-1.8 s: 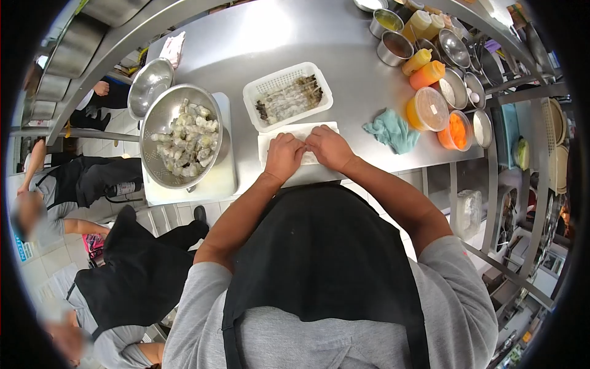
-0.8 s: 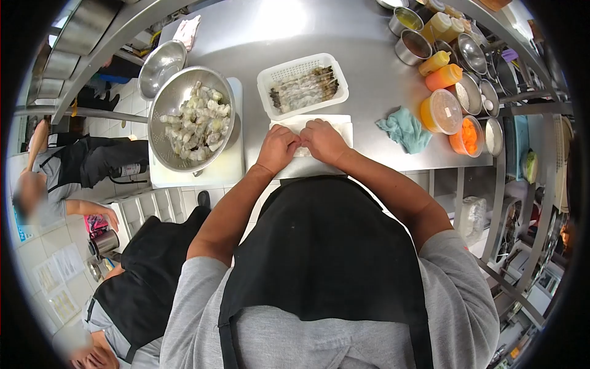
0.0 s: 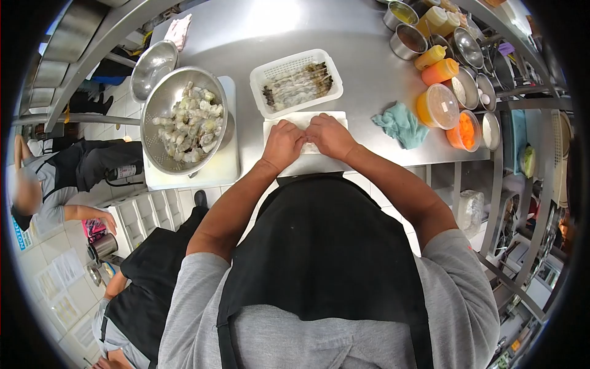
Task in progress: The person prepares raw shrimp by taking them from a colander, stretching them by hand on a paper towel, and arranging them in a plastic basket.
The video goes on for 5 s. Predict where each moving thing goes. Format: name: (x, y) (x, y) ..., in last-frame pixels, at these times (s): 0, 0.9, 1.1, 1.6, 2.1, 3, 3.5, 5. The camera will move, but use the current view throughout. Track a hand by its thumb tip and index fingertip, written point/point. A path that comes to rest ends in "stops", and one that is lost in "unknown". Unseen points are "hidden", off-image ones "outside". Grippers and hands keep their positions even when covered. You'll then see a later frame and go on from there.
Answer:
raw peeled shrimp: (305, 137) (292, 141) (302, 138) (305, 138) (303, 139) (303, 143) (293, 82) (290, 103)
left hand: (304, 140)/(303, 137) (286, 144)/(286, 143) (285, 146)/(285, 143) (286, 145)/(285, 144) (285, 147)/(283, 144) (286, 150)/(284, 147) (276, 103)/(277, 101) (179, 113)/(180, 103)
right hand: (309, 139)/(311, 138) (299, 147)/(297, 139) (321, 140)/(319, 133) (322, 137)/(323, 136) (320, 143)/(318, 134) (322, 141)/(320, 136) (320, 87)/(316, 87) (311, 87)/(304, 81)

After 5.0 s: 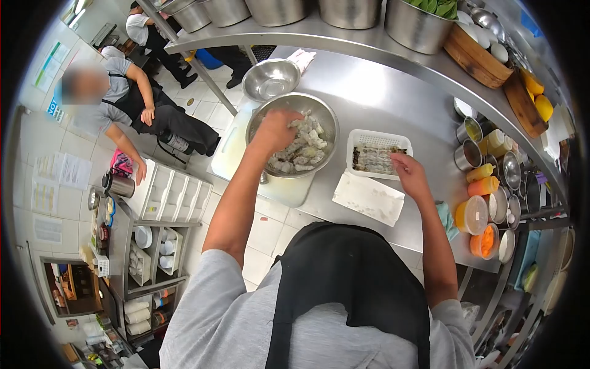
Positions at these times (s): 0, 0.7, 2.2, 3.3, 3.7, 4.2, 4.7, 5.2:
left hand: (293, 127)/(296, 120) (297, 146)/(293, 139) (360, 200)/(364, 194) (367, 203)/(368, 202) (364, 203)/(367, 199) (360, 201)/(360, 199) (355, 200)/(356, 198) (354, 200)/(355, 199)
right hand: (395, 163)/(391, 157) (404, 188)/(402, 183) (376, 209)/(370, 198) (375, 206)/(374, 204) (376, 207)/(376, 202) (366, 202)/(367, 202) (366, 204)/(368, 199) (361, 202)/(362, 201)

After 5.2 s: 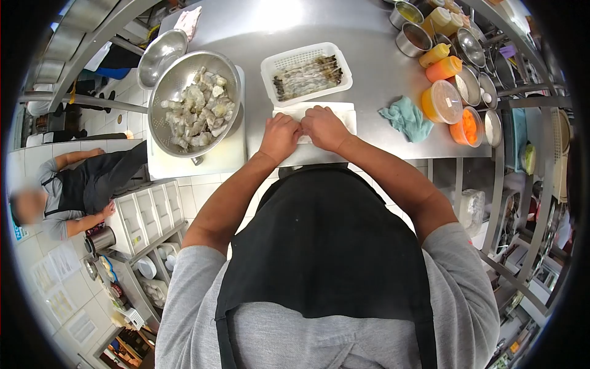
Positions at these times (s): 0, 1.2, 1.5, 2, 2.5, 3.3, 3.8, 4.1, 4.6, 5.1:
raw peeled shrimp: (302, 130) (298, 130) (297, 133) (295, 131) (306, 128) (313, 126) stops
left hand: (298, 133)/(298, 132) (293, 133)/(293, 131) (292, 135)/(291, 133) (290, 133)/(291, 132) (297, 133)/(296, 126) (310, 129)/(310, 125) (308, 130)/(308, 128) (313, 132)/(312, 125) (324, 127)/(322, 125) (307, 136)/(305, 128)
right hand: (306, 132)/(307, 130) (303, 130)/(303, 129) (301, 133)/(301, 131) (299, 131)/(301, 131) (317, 132)/(313, 122) (317, 129)/(318, 125) (317, 129)/(318, 127) (327, 129)/(325, 123) (329, 124)/(331, 125) (326, 131)/(325, 125)

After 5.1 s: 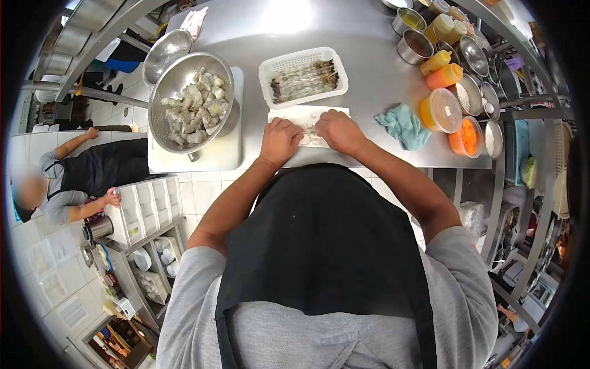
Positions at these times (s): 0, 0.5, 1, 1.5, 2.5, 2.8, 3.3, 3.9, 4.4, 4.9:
raw peeled shrimp: (309, 131) (292, 135) (291, 135) (302, 133) (291, 133) (291, 133) (289, 135) (292, 134) (299, 133) (303, 91)
left hand: (301, 139)/(299, 131) (281, 140)/(280, 136) (281, 139)/(281, 135) (294, 137)/(295, 131) (266, 135)/(264, 136) (248, 148)/(248, 148) (195, 204)/(192, 196) (197, 199)/(193, 191) (282, 136)/(282, 132) (283, 102)/(282, 101)
right hand: (319, 135)/(318, 129) (305, 136)/(306, 132) (303, 135)/(306, 134) (317, 137)/(312, 134) (319, 132)/(317, 130) (319, 132)/(317, 130) (317, 132)/(316, 129) (321, 135)/(317, 127) (319, 134)/(318, 130) (328, 102)/(326, 97)

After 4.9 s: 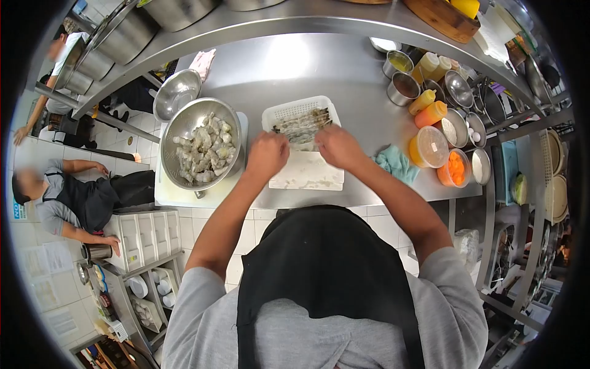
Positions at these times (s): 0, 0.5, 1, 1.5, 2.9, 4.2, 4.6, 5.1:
left hand: (283, 148)/(283, 147) (282, 141)/(287, 139) (282, 137)/(285, 123) (175, 130)/(174, 123) (303, 176)/(303, 167) (308, 176)/(308, 171) (307, 175)/(308, 173) (314, 175)/(314, 172)
right hand: (324, 148)/(322, 143) (322, 131)/(318, 130) (307, 128)/(300, 128) (312, 131)/(308, 123) (313, 176)/(310, 166) (316, 174)/(315, 171) (318, 174)/(315, 172) (322, 175)/(320, 173)

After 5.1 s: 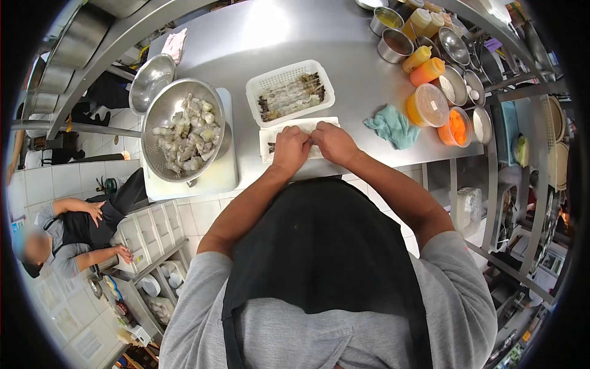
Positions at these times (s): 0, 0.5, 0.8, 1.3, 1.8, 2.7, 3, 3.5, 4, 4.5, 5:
raw peeled shrimp: (305, 141) (299, 142) (293, 142) (302, 143) (300, 144) (288, 143) (287, 148) (282, 149) (291, 145) (306, 141) (304, 141)
left hand: (309, 144)/(309, 141) (295, 148)/(295, 141) (291, 147)/(291, 145) (300, 147)/(300, 142) (296, 147)/(296, 143) (288, 149)/(287, 147) (280, 154)/(281, 150) (279, 152)/(280, 149) (283, 151)/(280, 138) (305, 146)/(303, 138) (293, 150)/(292, 139)
right hand: (318, 143)/(315, 141) (308, 143)/(305, 139) (302, 147)/(300, 145) (308, 146)/(306, 141) (309, 148)/(309, 142) (294, 147)/(295, 146) (293, 149)/(291, 146) (287, 149)/(288, 149) (305, 145)/(301, 136) (319, 143)/(318, 138) (318, 144)/(316, 137)

